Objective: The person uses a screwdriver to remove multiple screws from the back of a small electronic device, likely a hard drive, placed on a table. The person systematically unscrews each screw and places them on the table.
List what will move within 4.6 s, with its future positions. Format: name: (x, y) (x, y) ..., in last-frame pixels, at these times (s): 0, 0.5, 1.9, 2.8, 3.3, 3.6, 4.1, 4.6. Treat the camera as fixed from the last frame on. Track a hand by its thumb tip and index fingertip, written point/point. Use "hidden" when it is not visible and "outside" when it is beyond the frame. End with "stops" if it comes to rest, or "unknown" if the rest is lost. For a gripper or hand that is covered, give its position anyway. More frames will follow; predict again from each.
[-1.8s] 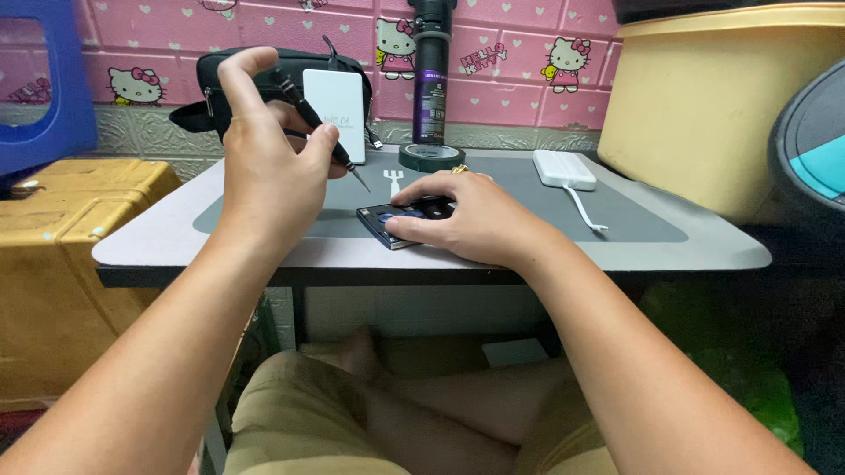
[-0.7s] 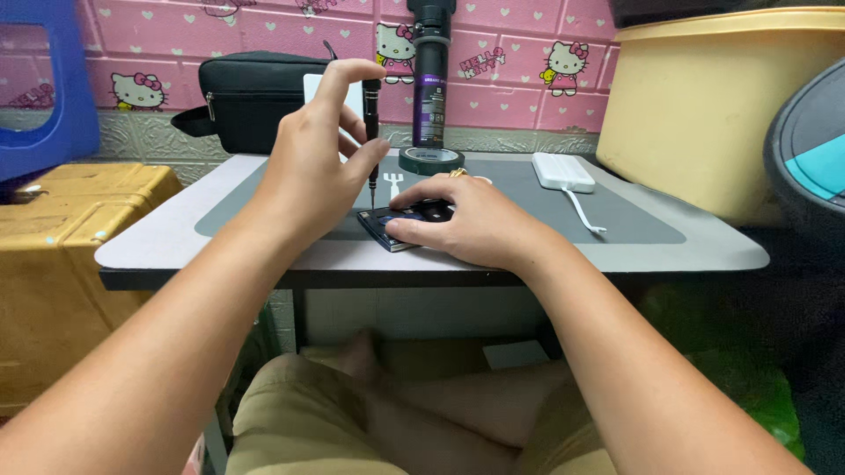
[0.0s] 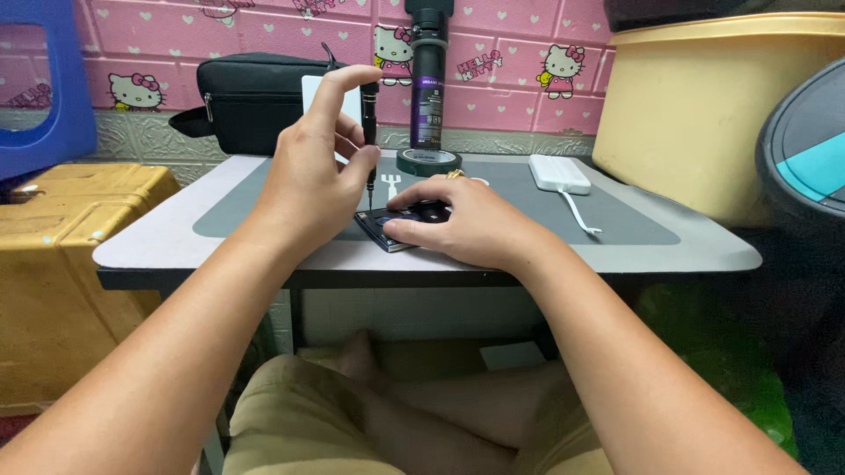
black precision screwdriver: (370, 141) (369, 142) (370, 142) (188, 143) (212, 143) (214, 143) (297, 130) (349, 152)
left hand: (368, 152)/(382, 79) (362, 145)/(381, 78) (375, 156)/(382, 79) (204, 154)/(187, 122) (217, 173)/(212, 120) (220, 172)/(216, 120) (311, 131)/(265, 108) (367, 154)/(333, 109)
right hand: (387, 230)/(386, 212) (387, 230)/(386, 212) (388, 229)/(387, 212) (390, 228)/(389, 214) (390, 228)/(389, 214) (391, 229)/(390, 214) (395, 219)/(393, 196) (398, 216)/(401, 216)

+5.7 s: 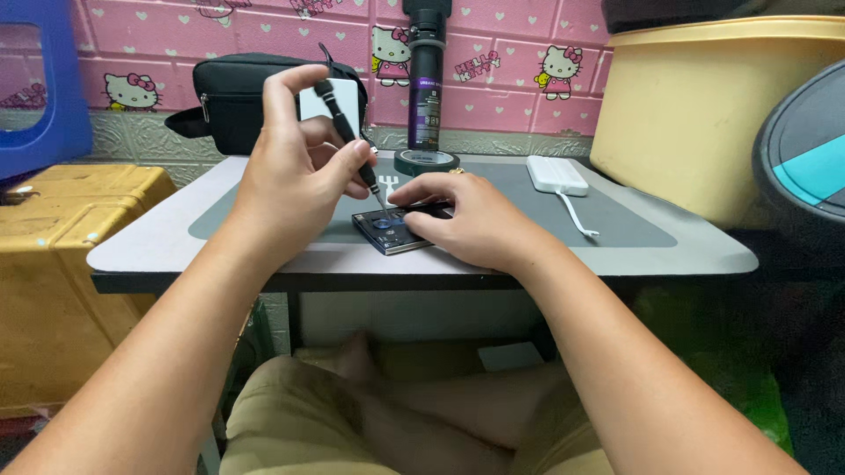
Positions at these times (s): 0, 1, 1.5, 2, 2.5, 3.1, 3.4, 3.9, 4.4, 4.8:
black precision screwdriver: (351, 142) (377, 155) (384, 156) (382, 156) (384, 156) (384, 154) (384, 155) (384, 156) (217, 124) (211, 141)
left hand: (364, 148)/(329, 88) (387, 160)/(382, 86) (380, 161)/(391, 83) (388, 169)/(391, 84) (389, 169)/(390, 84) (389, 167)/(393, 81) (372, 163)/(394, 81) (379, 165)/(395, 82) (234, 123)/(209, 103) (212, 166)/(216, 119)

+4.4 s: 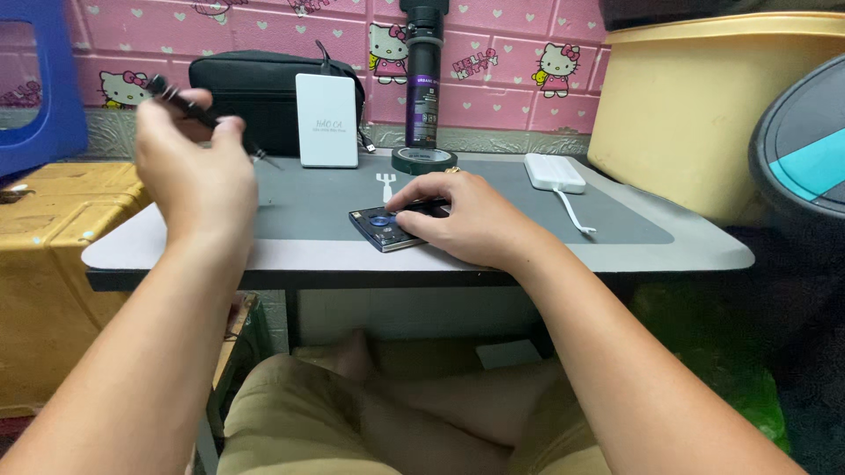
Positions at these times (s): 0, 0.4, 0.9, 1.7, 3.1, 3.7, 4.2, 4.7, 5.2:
black precision screwdriver: (211, 121) (206, 139) (236, 138) (341, 155) (390, 151) (427, 152) (425, 154) (422, 154) (417, 154)
left hand: (229, 120)/(203, 100) (207, 164)/(210, 117) (259, 136)/(229, 111) (354, 157)/(323, 108) (406, 155)/(392, 87) (450, 148)/(460, 98) (437, 118)/(459, 94) (424, 123)/(451, 86) (414, 126)/(442, 91)
right hand: (402, 218)/(388, 214) (402, 218)/(388, 214) (401, 219)/(387, 212) (394, 217)/(402, 223) (424, 210)/(424, 198) stops

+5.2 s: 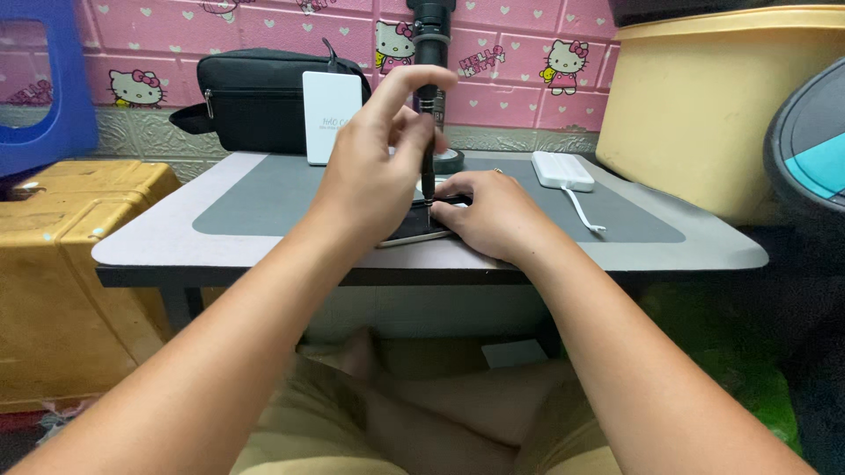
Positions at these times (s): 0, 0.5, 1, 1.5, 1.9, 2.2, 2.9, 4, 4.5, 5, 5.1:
black precision screwdriver: (428, 150) (432, 148) (430, 148) (427, 147) (338, 148) (340, 149) (347, 149) (377, 148) (390, 145) stops
left hand: (425, 122)/(454, 87) (433, 127)/(462, 83) (431, 153)/(456, 83) (429, 165)/(453, 80) (351, 144)/(312, 93) (351, 145)/(309, 95) (362, 144)/(321, 98) (380, 148)/(384, 74) (389, 156)/(398, 71) (387, 152)/(396, 72) (390, 146)/(396, 74)
right hand: (434, 208)/(432, 197) (434, 209)/(431, 199) (432, 207)/(433, 197) (433, 208)/(433, 196) (435, 214)/(431, 192) (453, 231)/(459, 181) (438, 253)/(449, 237) (416, 252)/(450, 242) stops

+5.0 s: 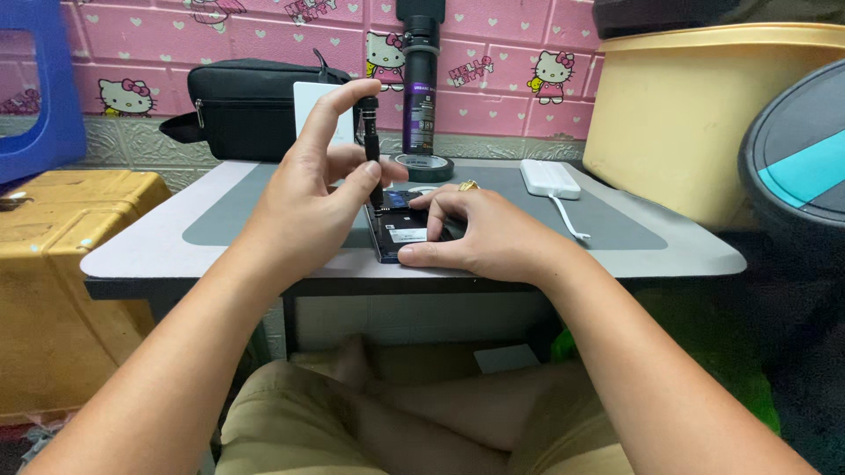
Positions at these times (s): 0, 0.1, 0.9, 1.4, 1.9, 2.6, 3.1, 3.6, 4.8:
black precision screwdriver: (372, 160) (372, 160) (364, 159) (348, 148) (287, 158) (337, 163) (354, 165) (368, 161) (368, 160)
left hand: (373, 165)/(381, 88) (375, 160)/(380, 90) (361, 153)/(363, 91) (364, 169)/(329, 82) (301, 154)/(283, 147) (356, 165)/(327, 136) (368, 178)/(345, 112) (377, 175)/(375, 96) (366, 155)/(371, 88)

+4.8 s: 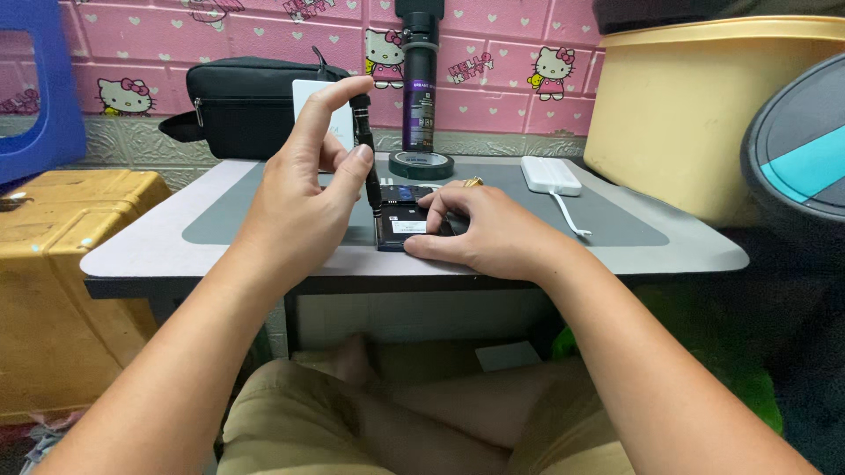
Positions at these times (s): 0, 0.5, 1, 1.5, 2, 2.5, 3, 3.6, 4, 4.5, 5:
black precision screwdriver: (367, 157) (312, 147) (281, 151) (363, 163) (377, 164) (401, 161) (391, 159) (384, 158) (274, 140) (265, 143) (354, 172)
left hand: (365, 152)/(370, 85) (334, 154)/(312, 102) (311, 153)/(289, 141) (383, 171)/(345, 109) (389, 178)/(372, 100) (399, 171)/(416, 93) (392, 168)/(397, 87) (391, 183)/(381, 80) (291, 149)/(278, 133) (286, 149)/(271, 128) (372, 185)/(355, 159)

